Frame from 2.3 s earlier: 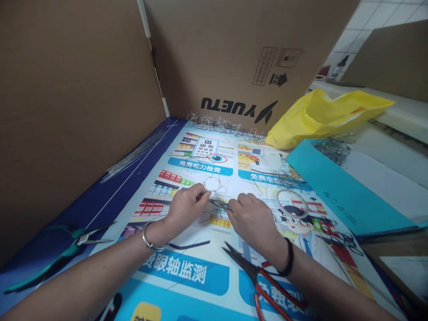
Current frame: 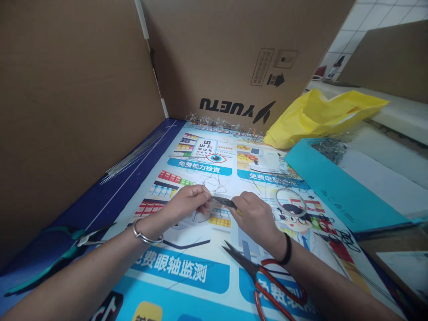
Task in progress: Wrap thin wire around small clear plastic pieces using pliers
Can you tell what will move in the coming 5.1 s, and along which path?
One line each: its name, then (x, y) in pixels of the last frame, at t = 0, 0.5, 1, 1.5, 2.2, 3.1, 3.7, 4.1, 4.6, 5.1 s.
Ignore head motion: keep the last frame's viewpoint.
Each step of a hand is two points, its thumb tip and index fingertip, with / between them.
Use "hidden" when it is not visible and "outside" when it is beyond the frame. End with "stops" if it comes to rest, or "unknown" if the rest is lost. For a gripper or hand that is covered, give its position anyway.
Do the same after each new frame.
left hand: (212, 194)/(210, 204) (207, 195)/(207, 205) (205, 199)/(206, 207) (205, 200)/(205, 208) (207, 197)/(206, 205) (205, 198)/(205, 206) (206, 201)/(208, 207) (211, 197)/(209, 204) (205, 194)/(210, 197) (206, 197)/(211, 198)
right hand: (231, 206)/(236, 208) (234, 204)/(239, 206) (237, 205)/(236, 206) (237, 205)/(236, 206) (238, 204)/(239, 206) (236, 204)/(236, 206) (237, 204)/(238, 209) (236, 202)/(240, 208) (227, 210)/(237, 217) (222, 215)/(234, 226)

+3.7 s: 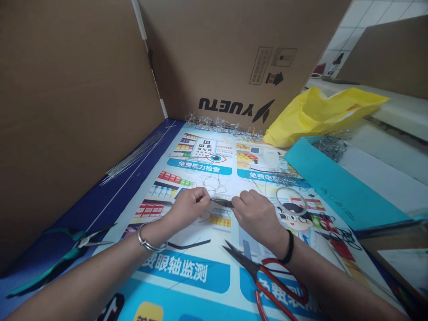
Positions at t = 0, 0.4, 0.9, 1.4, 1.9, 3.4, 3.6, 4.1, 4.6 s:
yellow-handled needle-nose pliers: (228, 203) (230, 203) (232, 203) (227, 209) (227, 209) (230, 215) (231, 216) (230, 210) (228, 212)
left hand: (206, 201)/(208, 206) (211, 197)/(209, 204) (204, 194)/(209, 196) (205, 197)/(211, 198) (206, 198)/(211, 198) (207, 205)/(208, 212) (207, 206)/(207, 213) (205, 202)/(203, 212) (210, 207)/(206, 216)
right hand: (237, 203)/(238, 208) (235, 201)/(240, 207) (227, 209)/(237, 217) (222, 214)/(234, 225) (222, 214)/(233, 226) (228, 224)/(239, 229) (229, 225)/(235, 224) (233, 213)/(238, 214) (237, 210)/(237, 214)

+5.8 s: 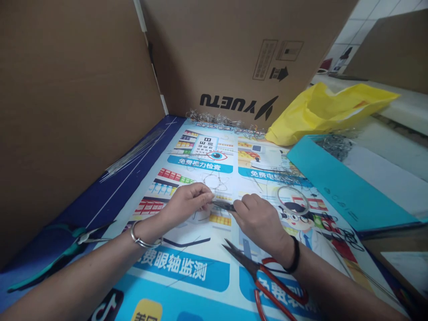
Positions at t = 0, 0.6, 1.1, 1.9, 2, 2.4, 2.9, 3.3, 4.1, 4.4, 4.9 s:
right hand: (234, 209)/(240, 212) (238, 209)/(240, 215) (231, 212)/(237, 214) (228, 218)/(233, 217) (228, 217)/(234, 216) (235, 206)/(242, 206) (235, 206)/(242, 208) (236, 206)/(242, 208) (236, 207)/(241, 209) (233, 212)/(239, 213) (232, 215)/(238, 215)

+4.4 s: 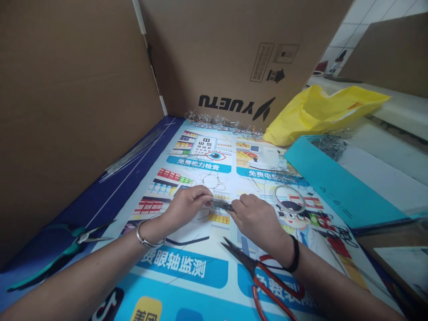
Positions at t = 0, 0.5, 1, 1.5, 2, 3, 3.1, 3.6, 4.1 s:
yellow-handled needle-nose pliers: (228, 207) (230, 210) (230, 207) (227, 213) (227, 214) (224, 218) stops
right hand: (231, 210)/(237, 211) (231, 214)/(236, 214) (231, 211)/(238, 211) (228, 216)/(233, 214) (228, 217)/(233, 217) (226, 221)/(232, 221) (227, 221)/(232, 222) (229, 219)/(233, 222) (231, 218)/(233, 221)

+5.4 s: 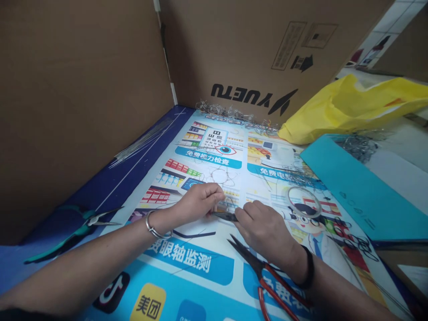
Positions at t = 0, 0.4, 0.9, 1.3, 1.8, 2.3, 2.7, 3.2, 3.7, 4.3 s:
yellow-handled needle-nose pliers: (231, 217) (231, 220) (234, 217) (251, 219) (254, 209) (250, 202) (250, 202) (252, 201) (254, 203) (254, 205)
thin looped wire flower frame: (214, 210) (213, 212) (215, 208) (211, 201) (209, 201) (210, 198) (210, 201) (194, 203) stops
left hand: (224, 195)/(220, 205) (224, 200)/(224, 205) (219, 194)/(218, 200) (214, 184)/(214, 191) (215, 185)/(215, 192) (211, 183)/(211, 184) (210, 189)/(210, 193) (181, 190)/(181, 193) (174, 179)/(174, 180) (181, 179)/(182, 175)
right hand: (237, 218)/(241, 221) (232, 225)/(238, 224) (237, 221)/(243, 221) (250, 222)/(254, 221) (250, 215)/(252, 208) (248, 209)/(249, 199) (249, 207)/(251, 199) (255, 206)/(252, 197) (255, 208)/(252, 200) (255, 210)/(252, 202)

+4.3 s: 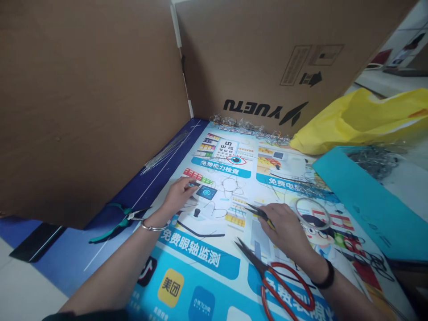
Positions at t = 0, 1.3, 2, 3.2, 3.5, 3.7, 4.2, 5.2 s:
yellow-handled needle-nose pliers: (261, 213) (261, 214) (250, 184) (244, 182) stops
thin looped wire flower frame: (208, 209) (217, 210) stops
left hand: (196, 187)/(197, 183) (205, 198)/(209, 186) (224, 188)/(228, 182) (213, 182)/(225, 180) (214, 181)/(223, 178) (217, 180)/(219, 176) (222, 182)/(223, 177) (231, 185)/(230, 189)
right hand: (262, 218)/(259, 210) (263, 218)/(259, 210) (249, 188)/(249, 182) (245, 186)/(243, 182) (244, 186)/(243, 181) (248, 187)/(247, 180) (246, 186)/(245, 184) (247, 189)/(242, 183)

